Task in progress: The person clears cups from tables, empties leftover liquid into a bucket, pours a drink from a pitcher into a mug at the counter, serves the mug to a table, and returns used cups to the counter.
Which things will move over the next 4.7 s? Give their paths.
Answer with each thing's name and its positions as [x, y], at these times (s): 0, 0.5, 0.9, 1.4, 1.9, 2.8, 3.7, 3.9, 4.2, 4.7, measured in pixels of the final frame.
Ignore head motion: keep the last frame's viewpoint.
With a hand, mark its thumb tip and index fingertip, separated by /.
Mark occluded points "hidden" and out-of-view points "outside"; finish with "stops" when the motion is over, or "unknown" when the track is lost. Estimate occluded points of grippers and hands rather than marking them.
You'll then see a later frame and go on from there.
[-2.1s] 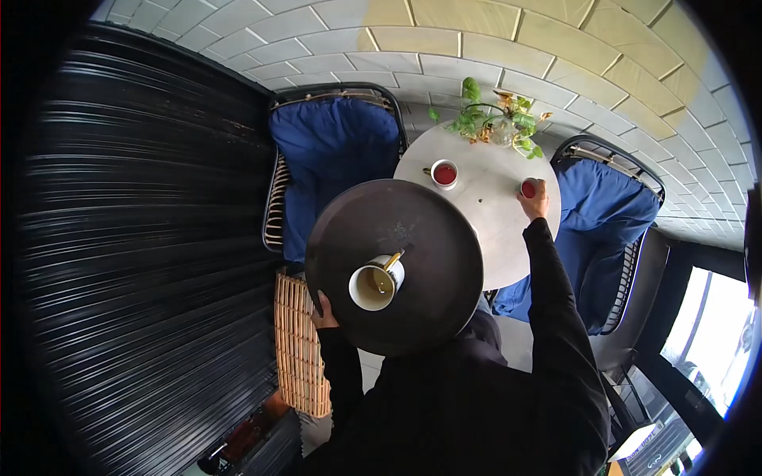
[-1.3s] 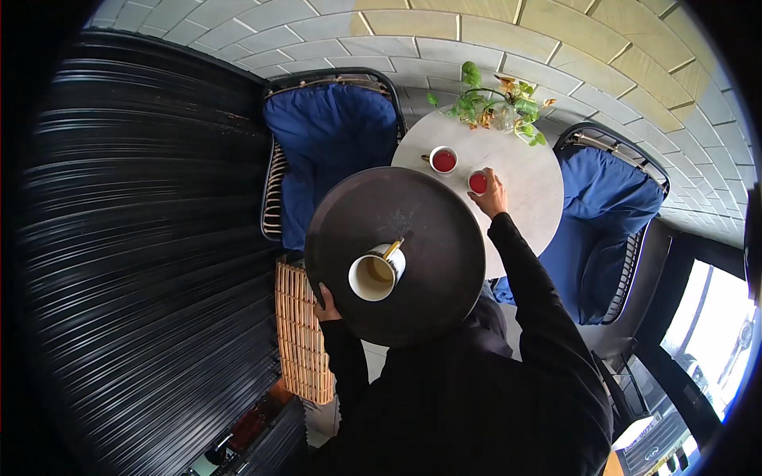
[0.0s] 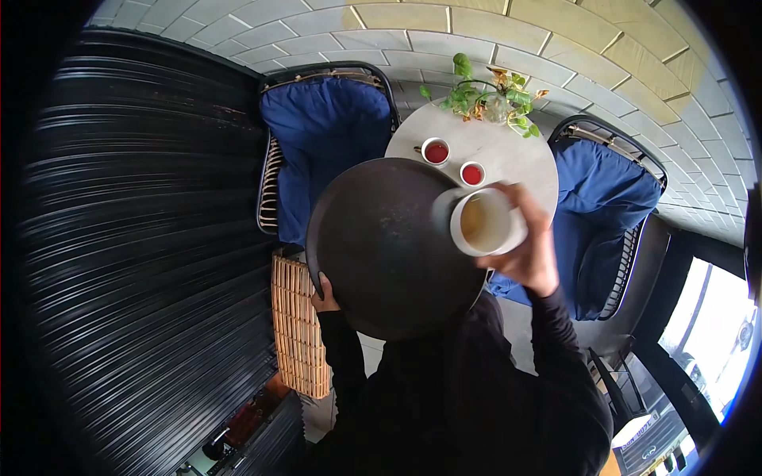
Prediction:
round dark serving tray: [396, 248] [392, 256] [387, 264] [391, 264] [390, 270] [502, 401] [542, 460] [564, 456] [591, 448] [590, 425]
teal paper cup: [473, 174] [473, 174] [473, 174] [473, 174] [482, 188] [507, 456] outside outside outside [595, 432]
white mug with gold handle: [485, 223] [547, 166] [531, 169] stops
left hand: [323, 274]/[335, 278] [319, 282]/[328, 289] [318, 296]/[326, 298] [321, 298]/[331, 298] [320, 299]/[328, 298] [503, 361]/[487, 357] [568, 444]/[560, 437] [589, 440]/[583, 433] [617, 429]/[610, 425] [602, 414]/[594, 416]
right hand: [480, 256]/[494, 192] [535, 171]/[559, 160] [520, 174]/[542, 162] [472, 193]/[483, 159] [475, 197]/[488, 176] [498, 450]/[519, 455] outside outside outside [597, 428]/[595, 430]

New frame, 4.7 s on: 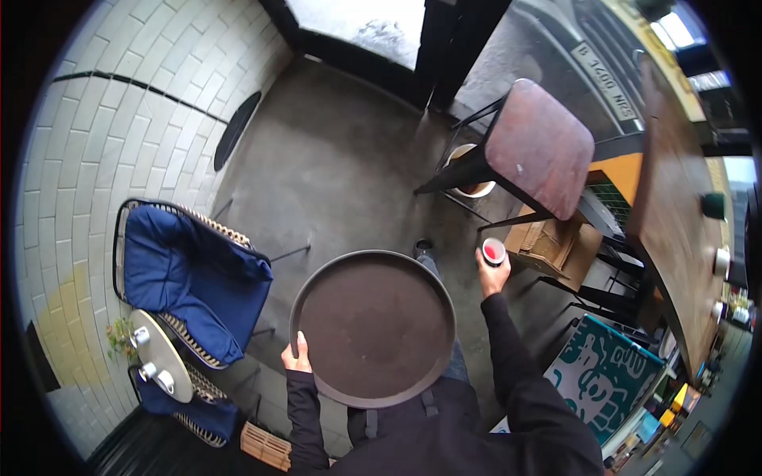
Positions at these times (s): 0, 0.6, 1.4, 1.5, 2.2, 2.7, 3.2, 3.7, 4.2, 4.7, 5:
round dark serving tray: [373, 328] [418, 332] [409, 328] [406, 328] [435, 348] [462, 454] outside outside outside outside outside
teal paper cup: [493, 252] [489, 199] [490, 198] [487, 201] [519, 418] outside outside outside outside outside outside
left hand: [299, 333]/[307, 345] [358, 334]/[358, 348] [348, 327]/[348, 342] [345, 326]/[344, 340] [413, 296]/[394, 302] [486, 432]/[474, 429] outside/[471, 473] outside outside outside outside
right hand: [479, 251]/[493, 247] [480, 193]/[493, 194] [484, 186]/[494, 185] [481, 194]/[489, 192] [510, 420]/[523, 408] outside outside outside outside outside outside

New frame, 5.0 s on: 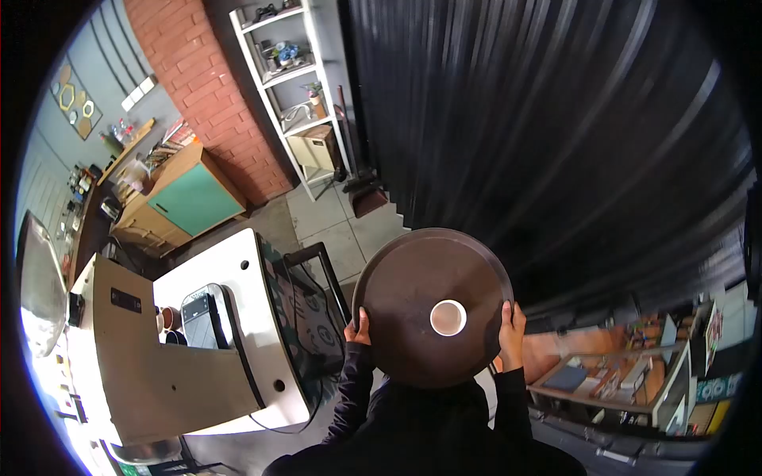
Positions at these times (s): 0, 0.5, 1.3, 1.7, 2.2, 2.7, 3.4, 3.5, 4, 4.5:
round dark serving tray: [432, 307] [373, 195] [263, 133] [208, 158] [159, 185] [154, 182] [168, 164] [171, 163] [175, 163] [168, 163]
teal paper cup: [448, 318] [391, 206] [279, 134] [223, 160] [172, 189] [166, 186] [180, 169] [183, 168] [176, 158] [166, 165]
left hand: [365, 313]/[367, 313] [326, 235]/[338, 247] [240, 174]/[250, 177] [199, 202]/[209, 203] [158, 225]/[166, 225] [144, 209]/[149, 211] [164, 188]/[166, 198] [169, 190]/[170, 199] [170, 192]/[172, 202] [163, 205]/[166, 210]
right hand: [505, 303]/[502, 302] [425, 171]/[430, 175] [297, 107]/[300, 114] [233, 132]/[236, 137] [180, 164]/[184, 167] [185, 171]/[188, 168] [192, 156]/[198, 151] [192, 154]/[197, 147] [175, 163]/[175, 154] [166, 170]/[166, 164]

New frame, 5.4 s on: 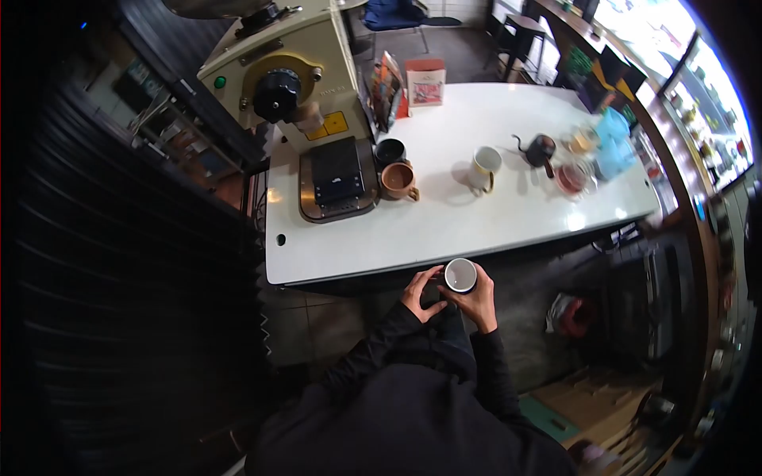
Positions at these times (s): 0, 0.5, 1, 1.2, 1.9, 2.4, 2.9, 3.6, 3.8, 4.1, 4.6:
teal paper cup: [460, 276] [472, 218] [460, 205] [460, 204] [461, 202] [464, 199] [448, 189] [395, 152] stops
brown ceramic mug: [398, 181] [398, 181] [398, 174] [397, 171] [422, 145] [444, 123] [435, 124] stops
black cup: [391, 154] [391, 154] [391, 154] [389, 149] [429, 127] [462, 118] stops
left hand: [444, 305]/[439, 267] [440, 217]/[424, 195] [417, 167]/[379, 146] [416, 161]/[376, 144] [438, 141]/[416, 116] [454, 128]/[457, 101] [417, 118]/[413, 109] [403, 158]/[385, 136] [406, 155]/[387, 132] [404, 153]/[384, 131] [467, 180]/[456, 147]
right hand: [442, 285]/[460, 264] [464, 227]/[471, 206] [454, 214]/[461, 190] [452, 212]/[460, 190] [454, 206]/[463, 185] [457, 202]/[466, 180] [440, 193]/[450, 171] [397, 167]/[408, 139] [434, 177]/[437, 161] [485, 197]/[487, 197] [506, 200]/[507, 202]

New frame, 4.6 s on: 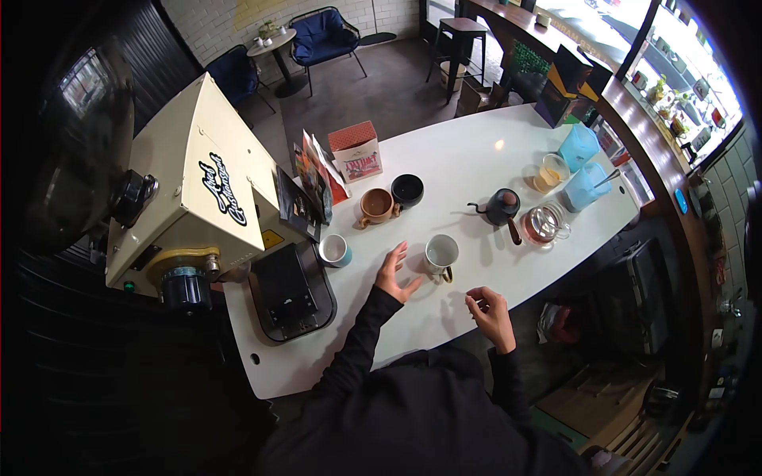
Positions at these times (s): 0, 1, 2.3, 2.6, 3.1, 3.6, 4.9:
pale mug with gold handle: [441, 253] [445, 264] [639, 366] [657, 406] [643, 436] [635, 440] [640, 411]
clear plastic pitcher: hidden [601, 471] [601, 471] [601, 471] [601, 471] [602, 473] [646, 435]
left hand: [421, 280]/[404, 243] [456, 277]/[445, 242] [631, 378]/[649, 358] [647, 414]/[663, 405] [633, 443]/[643, 439] [628, 442]/[636, 442] [634, 414]/[643, 412]
right hand: [468, 298]/[470, 297] [486, 314]/[486, 315] [615, 409]/[613, 408] [602, 462]/[601, 460] outside outside [647, 446]/[636, 451]

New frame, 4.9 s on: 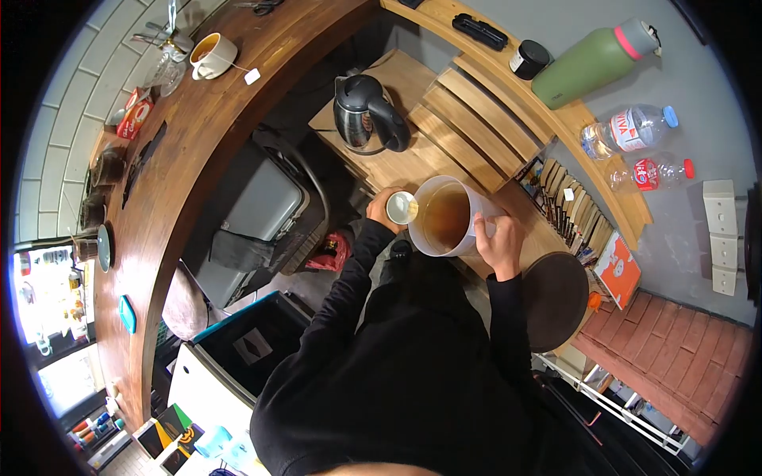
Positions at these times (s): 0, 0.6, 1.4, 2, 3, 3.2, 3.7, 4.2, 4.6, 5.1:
round dark serving tray: [551, 301] [551, 301] [551, 301] [551, 301] [551, 301] [551, 301] [551, 301] [551, 301] [550, 304] [542, 314]
pale mug with gold handle: [401, 208] [394, 214] [391, 216] [426, 203] [524, 241] [581, 295] [584, 325] [559, 307] [562, 308] [552, 315]
clear plastic pitcher: [450, 217] [438, 219] [433, 221] [486, 219] [534, 253] [543, 262] stops
left hand: [410, 217]/[402, 192] [402, 224]/[394, 199] [402, 225]/[391, 203] [441, 219]/[430, 188] [537, 278]/[549, 226] [584, 328]/[598, 283] [583, 343]/[594, 319] [560, 322]/[568, 296] [541, 297]/[561, 280] [534, 284]/[542, 257]
right hand: [476, 214]/[486, 223] [455, 216]/[471, 232] [449, 218]/[464, 232] [527, 229]/[524, 240] [560, 283]/[548, 279] [559, 311]/[552, 308] [560, 352]/[561, 353] [553, 341]/[553, 339] [553, 343]/[557, 339] [541, 354]/[545, 353]

